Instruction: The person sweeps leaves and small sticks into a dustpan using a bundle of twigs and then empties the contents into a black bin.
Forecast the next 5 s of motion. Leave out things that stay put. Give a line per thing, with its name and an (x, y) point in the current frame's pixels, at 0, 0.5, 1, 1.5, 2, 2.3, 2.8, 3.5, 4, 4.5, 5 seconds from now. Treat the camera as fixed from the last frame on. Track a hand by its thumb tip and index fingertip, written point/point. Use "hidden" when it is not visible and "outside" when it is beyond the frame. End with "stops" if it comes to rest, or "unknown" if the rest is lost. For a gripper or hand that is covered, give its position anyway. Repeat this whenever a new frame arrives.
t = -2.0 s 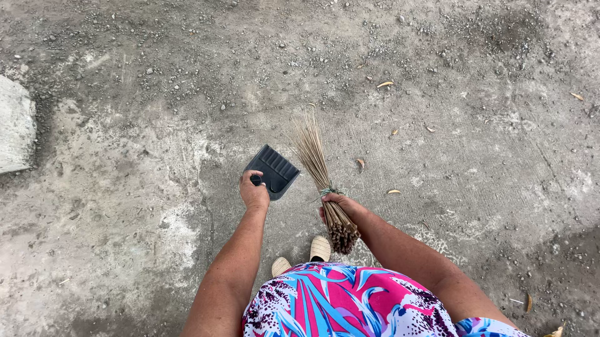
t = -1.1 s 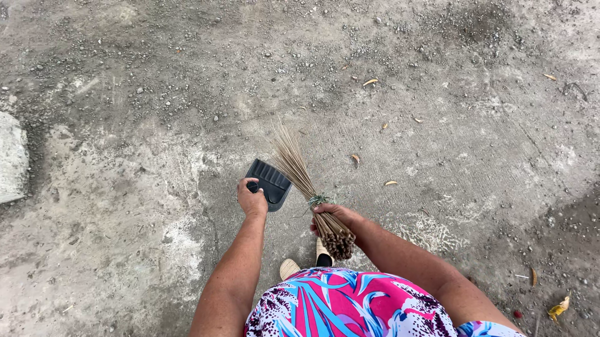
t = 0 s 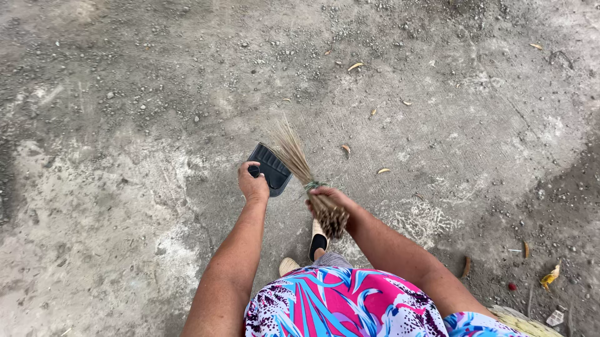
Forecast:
black long-handled dustpan: (269, 169) (289, 146) (284, 109) (255, 85) (271, 42) (289, 20) outside outside outside outside (554, 10)
twig bundle broom: (308, 183) (377, 148) (389, 127) (294, 66) (365, 38) outside (449, 35) (462, 26) (515, 16) (541, 37) (486, 77)
slender pale yellow leaf: (355, 66) (355, 66) (355, 66) (355, 66) (355, 66) (355, 66) (406, 71) (535, 181) stops
left hand: (262, 175)/(256, 164) (276, 152)/(272, 142) (273, 119)/(269, 108) (233, 76)/(232, 66) (254, 48)/(253, 36) (272, 24)/(271, 11) outside outside outside outside outside
right hand: (312, 192)/(310, 194) (369, 157)/(367, 161) (388, 129)/(383, 134) (305, 71)/(299, 75) (355, 44)/(356, 49) outside/(334, 4) (436, 35)/(434, 40) (447, 28)/(441, 34) (514, 19)/(506, 22) (540, 36)/(528, 43) (464, 56)/(455, 65)

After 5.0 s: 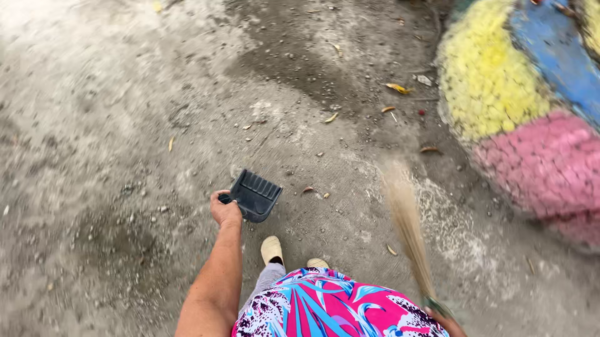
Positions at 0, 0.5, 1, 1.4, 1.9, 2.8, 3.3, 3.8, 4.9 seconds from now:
black long-handled dustpan: (254, 196) (280, 156) (322, 150) (358, 141) (374, 104) (372, 72) (383, 61) (381, 55) (340, 104)
twig bundle broom: (416, 257) (357, 234) (461, 260) (421, 201) (520, 201) (460, 114) (465, 82) (476, 51) (459, 128)
crumpled yellow-brown leaf: (397, 88) (397, 88) (397, 88) (397, 88) (397, 88) (397, 88) (442, 26) (431, 6) (334, 52)
curved brown leaf: (430, 150) (430, 150) (430, 150) (430, 150) (430, 150) (382, 105) (357, 82) (351, 80) (351, 80)
left hand: (237, 201)/(229, 191) (263, 162)/(259, 151) (300, 148)/(298, 136) (338, 132)/(337, 121) (354, 108)/(353, 96) (357, 68)/(357, 58) (365, 62)/(362, 52) (364, 62)/(359, 53) (350, 131)/(346, 130)
right hand: (419, 298)/(420, 297) (341, 240)/(339, 246) (436, 268)/(436, 273) (430, 232)/(430, 235) (504, 205)/(505, 212) (458, 128)/(458, 134) (465, 93)/(464, 99) (477, 58)/(481, 64) (470, 118)/(474, 124)

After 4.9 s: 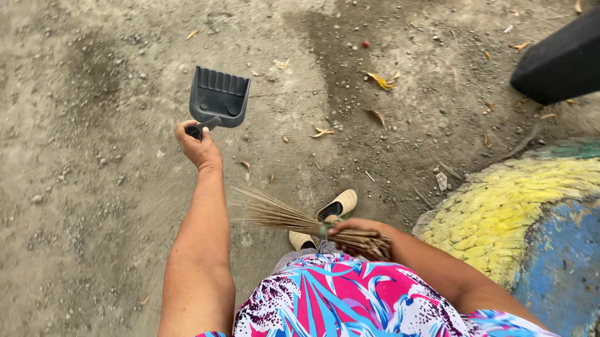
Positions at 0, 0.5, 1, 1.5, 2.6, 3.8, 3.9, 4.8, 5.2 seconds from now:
black long-handled dustpan: (218, 98) (184, 152) (177, 180) (169, 134) (177, 68) (138, 12) (135, 5) outside outside
twig bundle broom: (314, 227) (356, 140) (311, 99) (239, 68) outside outside outside outside outside
left hand: (206, 129)/(193, 124) (169, 177)/(155, 172) (148, 199)/(141, 193) (136, 164)/(130, 157) (143, 83)/(129, 74) (106, 21)/(96, 13) (104, 15)/(93, 6) outside outside
right hand: (330, 230)/(332, 239) (357, 161)/(360, 162) (316, 105)/(321, 110) (250, 73)/(253, 83) outside outside outside outside outside

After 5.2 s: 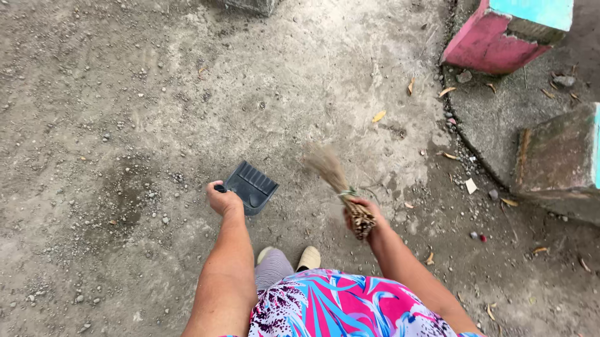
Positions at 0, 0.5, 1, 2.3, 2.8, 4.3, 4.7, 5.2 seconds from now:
black long-handled dustpan: (248, 187) (263, 153) (273, 124) (379, 114) (406, 140) (456, 133) (451, 154) (456, 181)
twig bundle broom: (344, 192) (362, 126) (387, 79) (503, 79) (555, 62) (580, 51) (549, 109) (525, 93)
slender tan leaf: (446, 91) (446, 91) (446, 91) (446, 91) (446, 91) hidden (431, 138) (446, 141)
small orange-brown leaf: (411, 86) (411, 86) (411, 86) hidden hidden (439, 121) (340, 168) (340, 168)
left hand: (225, 191)/(220, 184) (242, 149)/(236, 143) (245, 121)/(239, 115) (368, 130)/(362, 123) (392, 150)/(388, 143) (444, 147)/(439, 143) (442, 171)/(437, 168) (449, 199)/(443, 198)
right hand: (353, 198)/(350, 205) (361, 143)/(360, 144) (391, 93)/(394, 100) (504, 94)/(502, 97) (570, 77)/(562, 80) outside/(588, 65) (585, 112)/(558, 110) (543, 104)/(540, 105)

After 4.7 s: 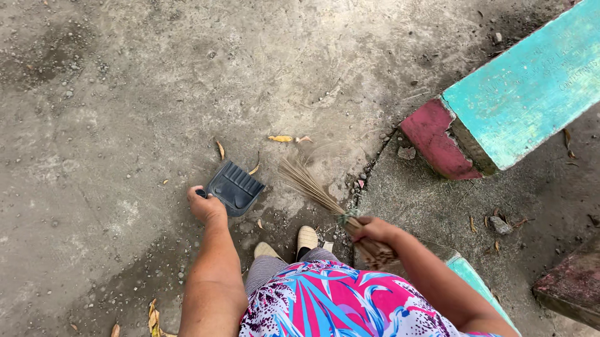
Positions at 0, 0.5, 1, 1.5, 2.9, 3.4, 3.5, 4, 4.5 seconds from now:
black long-handled dustpan: (234, 188) (218, 213) (201, 235) (180, 246) (191, 336) outside outside outside outside
twig bundle broom: (339, 213) (329, 181) (308, 186) (264, 237) (188, 187) (163, 247) (149, 246) (147, 275) (121, 285)
flat yellow leaf: (280, 139) (280, 139) (280, 139) (190, 208) (147, 266) outside outside outside outside
slender tan leaf: (254, 168) (243, 176) (243, 176) (166, 224) hidden hidden hidden hidden hidden
left hand: (209, 195)/(200, 188) (193, 221)/(184, 216) (180, 246)/(169, 243) (163, 264)/(150, 263) outside outside outside outside outside
right hand: (355, 236)/(353, 221) (329, 202)/(338, 203) (326, 212)/(328, 198) (295, 254)/(292, 235) (200, 192)/(212, 190) (182, 228)/(181, 223) (169, 239)/(174, 231) (157, 252)/(160, 246) (142, 276)/(140, 269)

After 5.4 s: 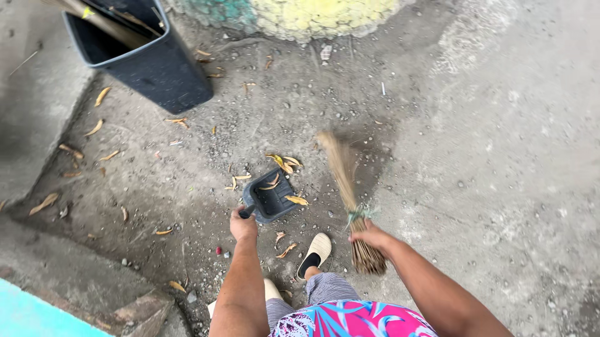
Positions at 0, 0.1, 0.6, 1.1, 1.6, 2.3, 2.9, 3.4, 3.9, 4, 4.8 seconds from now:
black long-handled dustpan: (270, 195) (268, 195) (239, 213) (183, 275) (139, 298) (86, 298) (4, 299) outside outside outside outside
twig bundle broom: (352, 206) (346, 217) (380, 272) outside outside outside (191, 275) (178, 243) (130, 258) (130, 240) (82, 198)
curved brown leaf: (292, 161) (281, 165) (213, 194) (231, 166) (231, 166) (231, 166) (231, 166) (231, 166) (231, 166) (231, 166) hidden
left hand: (253, 214)/(242, 207) (250, 213)/(238, 208) (199, 244)/(186, 244) (144, 315)/(130, 321) outside outside outside outside outside outside outside
right hand: (352, 237)/(354, 226) (363, 250)/(361, 229) (412, 314)/(404, 303) outside outside outside (212, 287)/(215, 267) (192, 255)/(200, 255) (142, 256)/(150, 260) (140, 250)/(151, 248) (95, 213)/(109, 210)

